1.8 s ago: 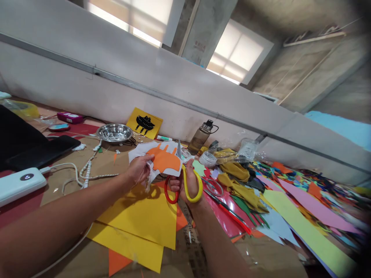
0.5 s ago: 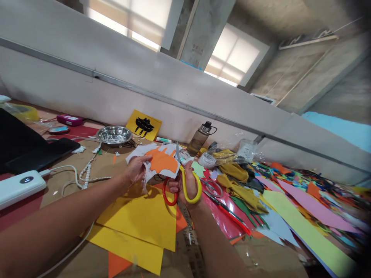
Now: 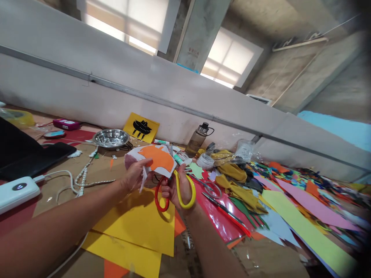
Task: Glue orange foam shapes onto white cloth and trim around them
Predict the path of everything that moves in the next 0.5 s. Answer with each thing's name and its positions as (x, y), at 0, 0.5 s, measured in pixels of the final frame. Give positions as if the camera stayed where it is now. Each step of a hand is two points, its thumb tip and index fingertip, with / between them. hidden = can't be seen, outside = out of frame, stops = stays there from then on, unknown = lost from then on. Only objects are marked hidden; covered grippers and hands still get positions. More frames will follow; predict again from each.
right hand: (183, 164)/(164, 172) (185, 160)/(162, 164)

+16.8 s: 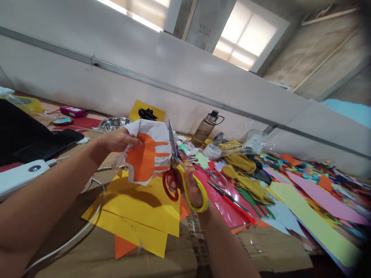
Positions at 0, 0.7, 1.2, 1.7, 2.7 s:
white cloth with orange foam shape: (146, 153) (152, 149) (164, 143) (178, 152) (177, 147)
left hand: (144, 147)/(144, 143) (148, 136)/(148, 135) (141, 125)/(166, 134) (147, 132)/(145, 134) (172, 160)/(170, 166)

